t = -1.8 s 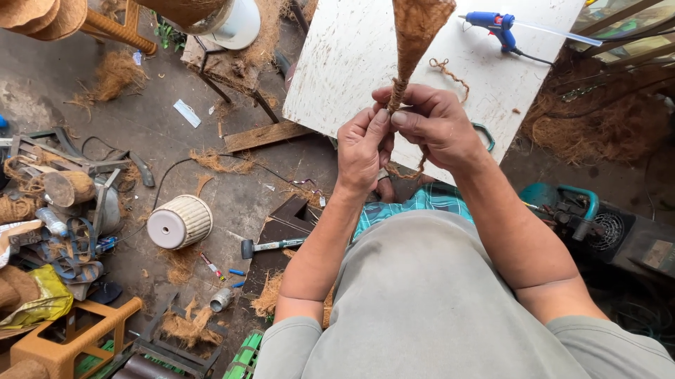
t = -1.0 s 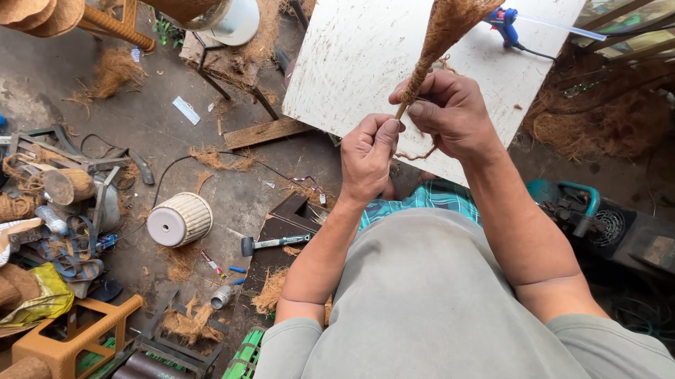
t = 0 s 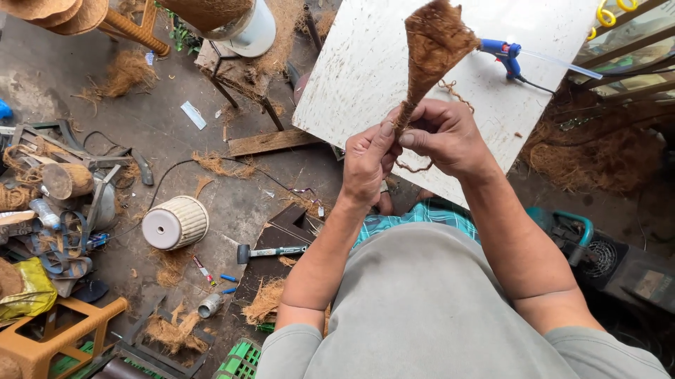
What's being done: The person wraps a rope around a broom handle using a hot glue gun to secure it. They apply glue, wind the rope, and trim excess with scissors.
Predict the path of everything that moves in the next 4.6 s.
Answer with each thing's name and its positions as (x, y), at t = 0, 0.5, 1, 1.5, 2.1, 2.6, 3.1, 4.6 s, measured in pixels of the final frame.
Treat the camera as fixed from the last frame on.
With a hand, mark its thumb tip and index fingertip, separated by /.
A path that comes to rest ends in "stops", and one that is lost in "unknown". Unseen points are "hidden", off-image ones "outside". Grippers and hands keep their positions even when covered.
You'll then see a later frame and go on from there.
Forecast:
small coconut fiber broom: (413, 97) (398, 92) (425, 74) (430, 75) (411, 62) (385, 57) (402, 61) (429, 63)
brown coir rope: (416, 169) (406, 168) (410, 155) (414, 151) (412, 159) (405, 157) (408, 160) (422, 149)
left hand: (391, 121)/(401, 145) (380, 122)/(391, 144) (391, 125)/(394, 131) (395, 123)/(403, 136) (387, 120)/(396, 129) (372, 111)/(381, 115) (382, 117)/(396, 134) (389, 119)/(393, 126)
right hand: (381, 135)/(388, 121) (375, 136)/(372, 123) (392, 116)/(396, 111) (391, 112)/(392, 105) (391, 102)/(383, 91) (382, 101)/(368, 80) (381, 113)/(370, 102) (394, 109)/(401, 109)

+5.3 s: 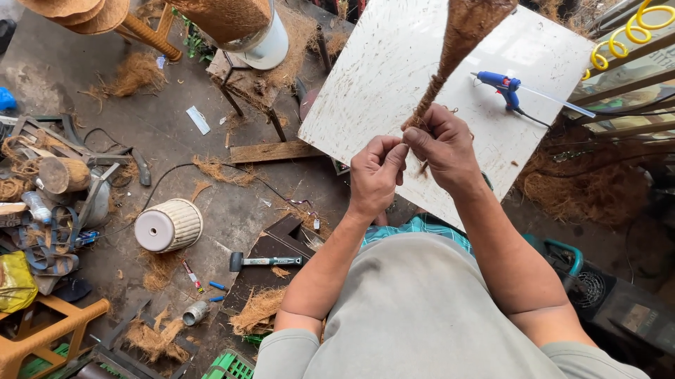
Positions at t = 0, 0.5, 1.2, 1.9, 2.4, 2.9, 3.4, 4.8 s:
small coconut fiber broom: (433, 88) (431, 95) (428, 87) (435, 92) (442, 100) (421, 94) (423, 94) (411, 98)
brown coir rope: (420, 114) (417, 120) (414, 113) (422, 115) (428, 120) (413, 119) (415, 116) (407, 117)
left hand: (403, 146)/(406, 148) (393, 148)/(406, 162) (392, 146)/(402, 156) (399, 145)/(403, 150) (406, 154)/(412, 156) (395, 154)/(409, 168) (402, 146)/(404, 157) (393, 142)/(398, 151)
right hand: (402, 128)/(410, 133) (404, 141)/(394, 134) (407, 134)/(397, 123) (391, 134)/(403, 138) (398, 143)/(406, 144) (405, 142)/(395, 137) (407, 143)/(403, 141) (397, 146)/(409, 140)

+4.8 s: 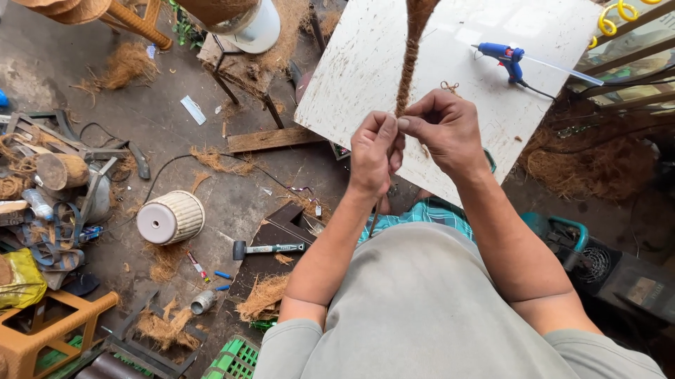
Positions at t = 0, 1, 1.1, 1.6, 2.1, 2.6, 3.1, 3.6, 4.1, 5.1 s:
small coconut fiber broom: (408, 67) (410, 64) (408, 55) (374, 47) (375, 89) (435, 49) (474, 28) (479, 39) (477, 43) (473, 43)
brown coir rope: (404, 88) (405, 84) (403, 78) (377, 71) (385, 110) (441, 75) (475, 50) (478, 57) (477, 60) (473, 60)
blue hot glue gun: (506, 56) (506, 56) (506, 56) (506, 56) (517, 48) (543, 44) outside (660, 91) (637, 98) (616, 104)
left hand: (391, 116)/(396, 125) (392, 109)/(389, 124) (391, 100)/(389, 117) (375, 104)/(375, 122) (396, 141)/(399, 155) (445, 109)/(450, 122) (469, 85)/(486, 89) (476, 95)/(490, 83) (474, 100)/(486, 89) (470, 101)/(485, 90)
right hand: (395, 120)/(407, 113) (401, 114)/(401, 110) (409, 110)/(407, 101) (520, 112)/(543, 93) (514, 78)/(528, 57) (528, 73)/(529, 67) (590, 122)/(584, 104) (588, 127)/(587, 91) (580, 129)/(579, 103) (584, 126)/(580, 97)

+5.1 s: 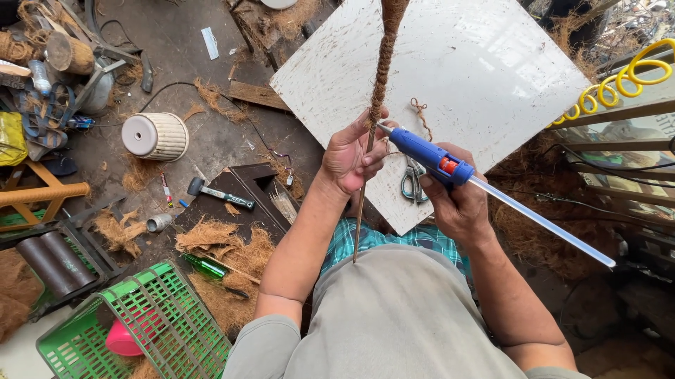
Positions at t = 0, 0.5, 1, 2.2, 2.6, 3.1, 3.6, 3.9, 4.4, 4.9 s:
small coconut fiber broom: (384, 65) (383, 67) (350, 62) (323, 86) (319, 56) (293, 55) (270, 58) (267, 65) (264, 76) (272, 80)
brown coir rope: (381, 81) (380, 83) (349, 79) (324, 105) (320, 76) (284, 73) (269, 74) (266, 82) (263, 91) (269, 94)
blue hot glue gun: (432, 159) (433, 159) (492, 107) (485, 111) (479, 112) stops
left hand: (368, 118)/(386, 113) (368, 119)/(385, 113) (342, 112)/(360, 107) (319, 137)/(324, 131) (310, 111)/(311, 106) (283, 103)/(276, 107) (265, 106)/(265, 114) (258, 112)/(267, 124) (254, 127)/(256, 133) (257, 129)/(262, 137)
right hand: (424, 172)/(429, 145) (424, 172)/(429, 149) (479, 132)/(483, 115) (484, 142)/(513, 124) (444, 159)/(445, 157) (285, 120)/(287, 120) (278, 112)/(268, 118) (279, 116)/(270, 123) (277, 120)/(271, 127) (272, 123)/(263, 125)

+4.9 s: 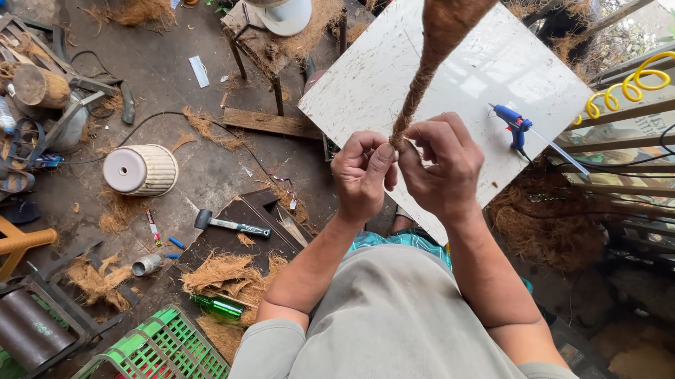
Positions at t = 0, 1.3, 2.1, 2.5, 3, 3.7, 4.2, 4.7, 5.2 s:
small coconut fiber broom: (416, 93) (376, 60) (396, 74) (398, 80) (398, 79) (380, 70) (350, 53) (351, 60) (375, 82)
brown coir rope: (409, 107) (373, 73) (392, 85) (395, 91) (394, 92) (377, 81) (348, 65) (347, 72) (369, 96)
green-handled scissors: hidden (449, 175) (411, 135) (411, 138) (409, 139) (444, 147) (435, 182) (432, 183) (425, 202)
left hand: (390, 144)/(391, 151) (364, 101)/(361, 108) (377, 114)/(374, 120) (376, 125)/(381, 130) (384, 139)/(380, 128) (368, 128)/(362, 114) (343, 109)/(337, 95) (336, 114)/(331, 101) (353, 143)/(349, 129)
right hand: (409, 136)/(408, 138) (448, 187)/(453, 177) (407, 143)/(416, 137) (407, 145)/(416, 140) (406, 145)/(414, 141) (444, 146)/(443, 150) (430, 192)/(441, 184) (433, 189)/(440, 180) (473, 143)/(468, 138)

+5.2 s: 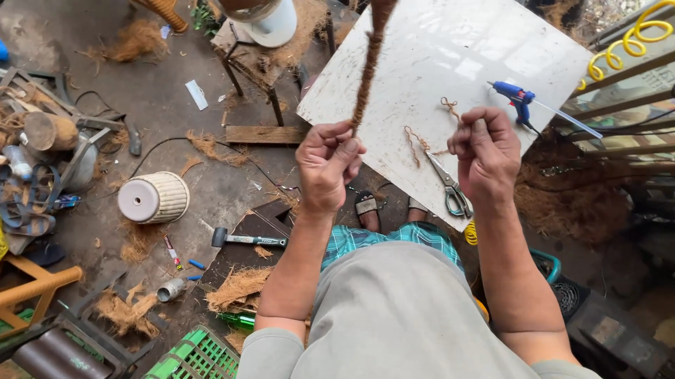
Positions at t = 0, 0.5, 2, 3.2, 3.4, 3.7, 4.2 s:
small coconut fiber broom: (368, 76) (383, 89) (452, 65) (431, 76) (426, 70) (401, 64) (402, 61)
brown coir rope: (364, 91) (377, 105) (439, 79) (421, 88) (415, 84) (393, 82) (394, 79)
left hand: (355, 139)/(349, 126) (365, 156)/(360, 142) (385, 140)/(390, 127) (382, 138)/(388, 132) (379, 135)/(384, 125) (370, 134)/(370, 118) (373, 132)/(371, 116)
right hand: (475, 122)/(469, 117) (453, 167)/(454, 192) (422, 131)/(402, 106) (396, 123)/(394, 114) (429, 119)/(388, 108) (431, 108)/(428, 109) (435, 123)/(430, 117)

